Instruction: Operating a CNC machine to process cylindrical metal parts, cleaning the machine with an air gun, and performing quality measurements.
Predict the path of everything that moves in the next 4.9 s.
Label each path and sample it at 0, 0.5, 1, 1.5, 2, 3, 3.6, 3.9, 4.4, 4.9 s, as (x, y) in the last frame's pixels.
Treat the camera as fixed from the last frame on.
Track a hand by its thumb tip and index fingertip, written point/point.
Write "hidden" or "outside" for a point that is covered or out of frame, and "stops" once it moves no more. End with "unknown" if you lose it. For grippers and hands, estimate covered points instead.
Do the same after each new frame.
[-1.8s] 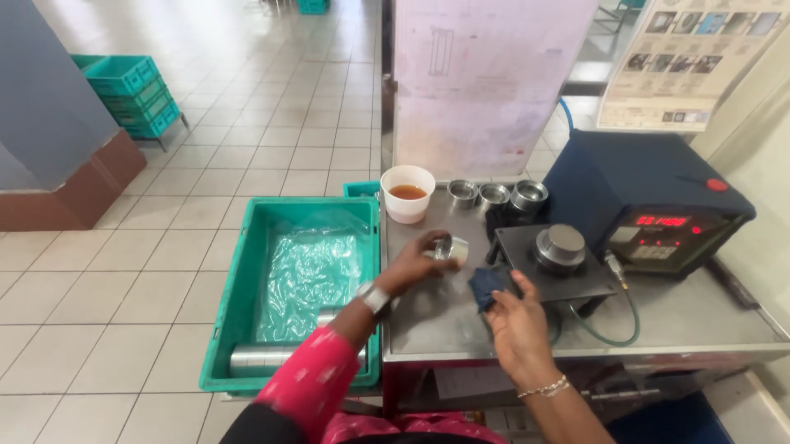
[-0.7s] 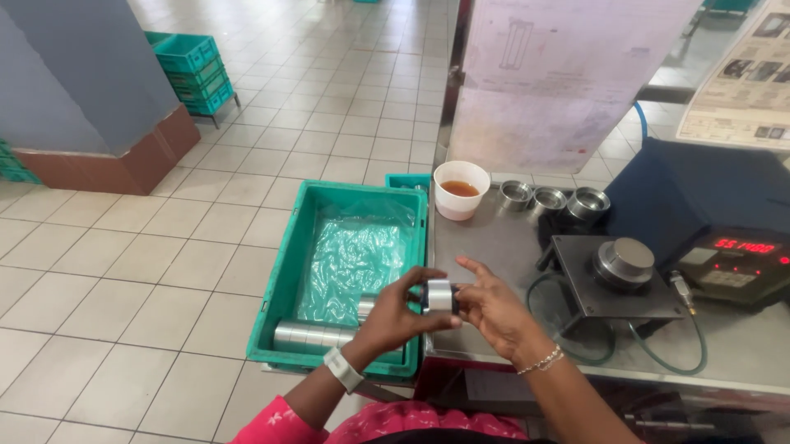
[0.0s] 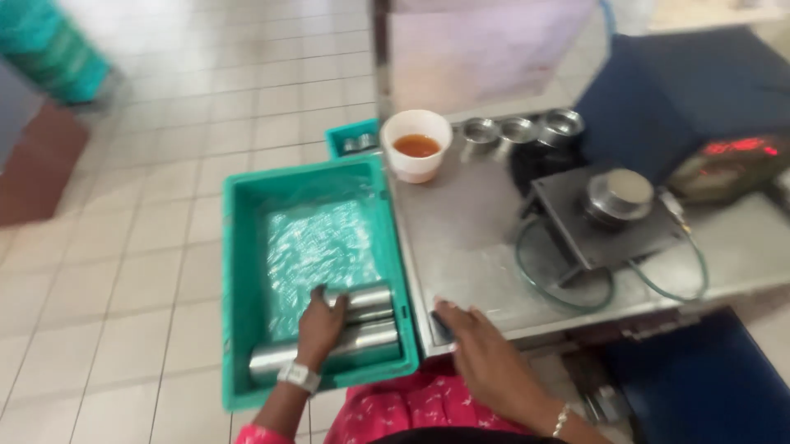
small dark blue cloth: (442, 326) (428, 309) hidden hidden hidden hidden hidden hidden hidden hidden
left hand: (343, 295)/(318, 286) (425, 267)/(415, 236) outside unknown
right hand: (463, 336)/(453, 295) outside/(645, 429) unknown

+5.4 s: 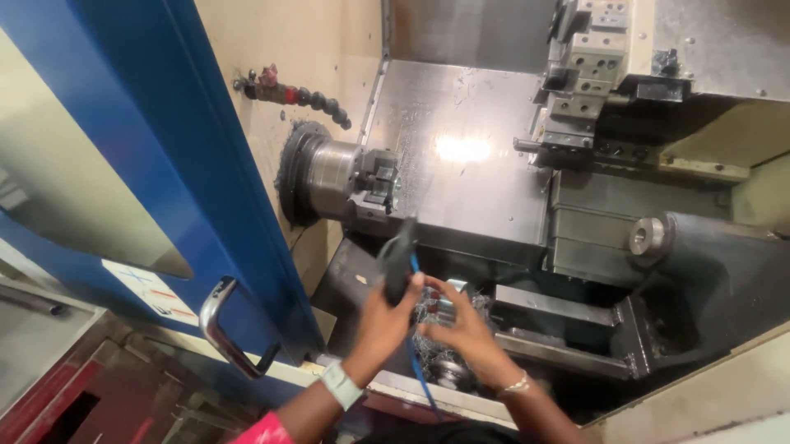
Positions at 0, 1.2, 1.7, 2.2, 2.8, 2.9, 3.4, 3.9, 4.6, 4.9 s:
black air gun with blue hose: (397, 261) (564, 348) (510, 315) (459, 210) (461, 201) (459, 215) (475, 199) (468, 217) (397, 242) (400, 293)
shiny metal ring: (434, 308) hidden hidden hidden hidden hidden (477, 244) (474, 258) (432, 267) (458, 249)
shiny metal ring: (390, 185) (467, 275) (410, 276) (372, 305) (370, 296) (371, 295) (370, 305) (382, 297) hidden hidden
left hand: (420, 280)/(413, 286) (473, 288)/(480, 286) (418, 272)/(421, 262) (382, 284)/(386, 282) (380, 277)/(385, 273) (380, 277)/(386, 273) (380, 285)/(386, 281) (394, 276)/(401, 274) (416, 241)/(418, 257) (411, 306)/(395, 319)
right hand: (425, 323)/(424, 281) (550, 370)/(559, 393) (495, 334)/(506, 348) (448, 232)/(458, 244) (451, 226)/(462, 237) (452, 239)/(465, 249) (460, 223)/(466, 235) (457, 239)/(466, 251) (415, 290)/(416, 254) (446, 233)/(452, 228)

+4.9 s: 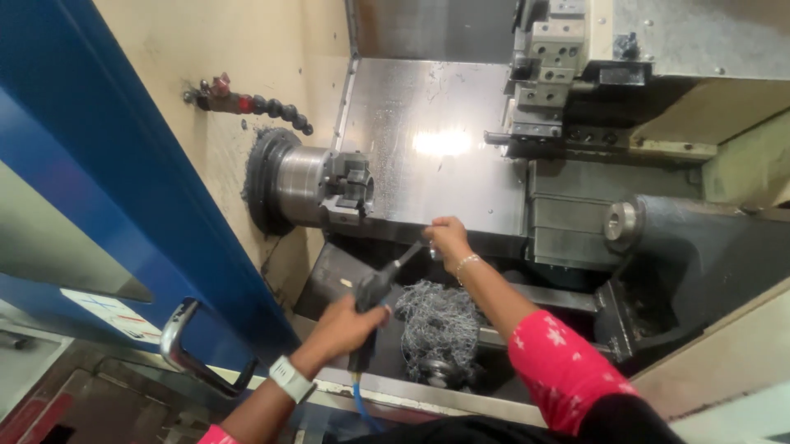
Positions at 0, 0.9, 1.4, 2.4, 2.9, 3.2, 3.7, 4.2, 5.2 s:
black air gun with blue hose: (374, 296) (179, 298) (162, 298) (160, 301) (165, 300) (188, 294) (222, 317) (306, 340) outside
blue sliding machine door with window: (93, 216) (93, 216) (93, 216) (93, 216) outside (10, 161) outside (264, 219) (443, 286)
shiny metal ring: (434, 247) (377, 189) (367, 187) (367, 190) (366, 188) (371, 184) (358, 179) hidden hidden
shiny metal ring: hidden (245, 287) (236, 291) (235, 292) (236, 293) (254, 290) (281, 308) (375, 346) hidden
left hand: (384, 309)/(371, 323) (216, 317)/(229, 293) (200, 326)/(215, 298) (201, 327)/(208, 290) (199, 327)/(212, 289) (223, 322)/(233, 284) (255, 351)/(276, 334) (344, 394)/(361, 355) outside
right hand: (422, 231)/(428, 225) (372, 189)/(376, 189) (370, 190)/(374, 189) (368, 195)/(371, 204) (370, 194)/(370, 201) (373, 188)/(385, 182) (385, 221)/(394, 212) outside outside

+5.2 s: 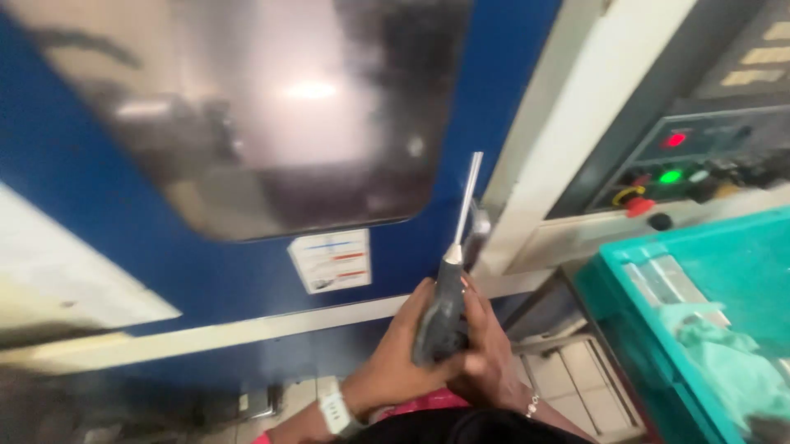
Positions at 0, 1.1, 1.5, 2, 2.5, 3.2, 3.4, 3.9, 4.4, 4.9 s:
black air gun with blue hose: (442, 314) (423, 367) (426, 364) (458, 344) (452, 359) (450, 378) (466, 373) (469, 377) (461, 381) (469, 371)
shiny metal ring: hidden (284, 327) (296, 330) (326, 323) (327, 320) (350, 341) (348, 334) (361, 352) (331, 337) (351, 340)
left hand: (474, 354)/(457, 288) (280, 315)/(291, 305) (310, 327)/(310, 309) (328, 296)/(331, 300) (334, 296)/(328, 296) (343, 329)/(362, 319) (338, 330)/(359, 314) (354, 352)/(371, 323) (337, 324)/(346, 311) (353, 340)/(365, 316)
right hand: (442, 351)/(463, 288) (437, 412)/(430, 379) (447, 402)/(449, 383) (458, 390)/(456, 367) (466, 398)/(468, 381) (462, 419)/(465, 391) (473, 418)/(474, 384) (476, 423)/(479, 393) (471, 435)/(457, 389) (474, 419)/(480, 402)

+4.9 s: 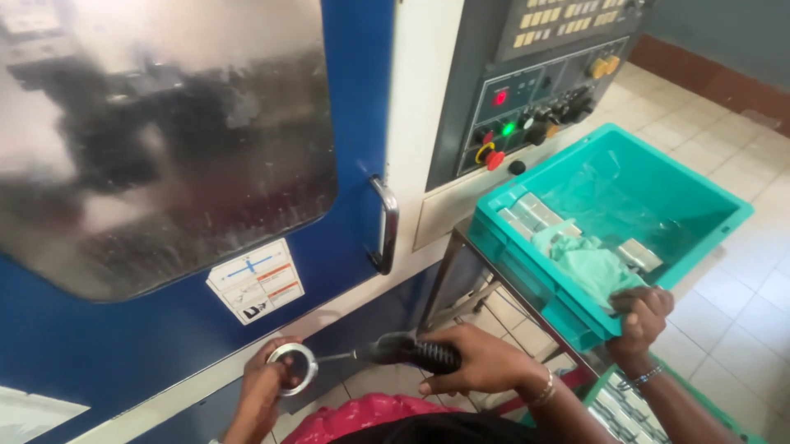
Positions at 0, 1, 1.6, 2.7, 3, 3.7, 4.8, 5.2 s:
black air gun with blue hose: (407, 352) (525, 228) hidden hidden hidden hidden hidden hidden
shiny metal ring: (291, 369) (294, 425) outside hidden hidden hidden hidden hidden
left hand: (293, 369)/(299, 340) (294, 438)/(288, 394) outside unknown
right hand: (423, 392)/(425, 374) (508, 259)/(577, 209) outside unknown

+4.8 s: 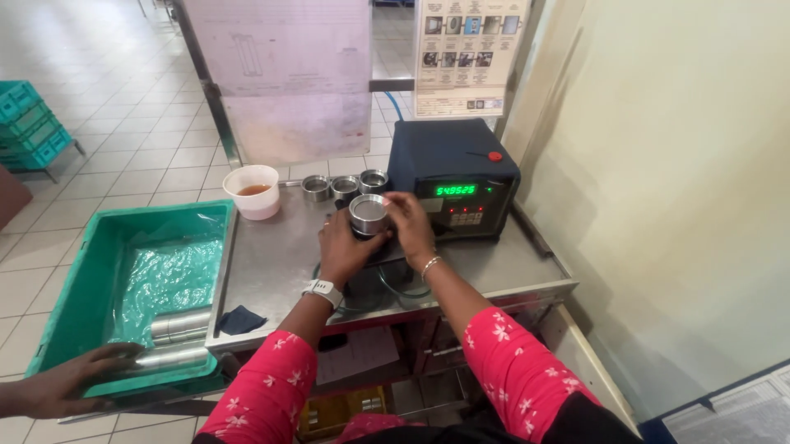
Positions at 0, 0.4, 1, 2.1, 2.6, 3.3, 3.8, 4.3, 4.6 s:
shiny metal ring: (369, 213) (370, 214) (352, 186) (263, 240) hidden hidden hidden hidden hidden
left hand: (387, 236)/(353, 210) (389, 236)/(353, 205) (375, 201)/(337, 152) (382, 230)/(382, 194) unknown
right hand: (392, 200)/(392, 198) (411, 247)/(412, 247) (547, 373)/(540, 371) outside unknown

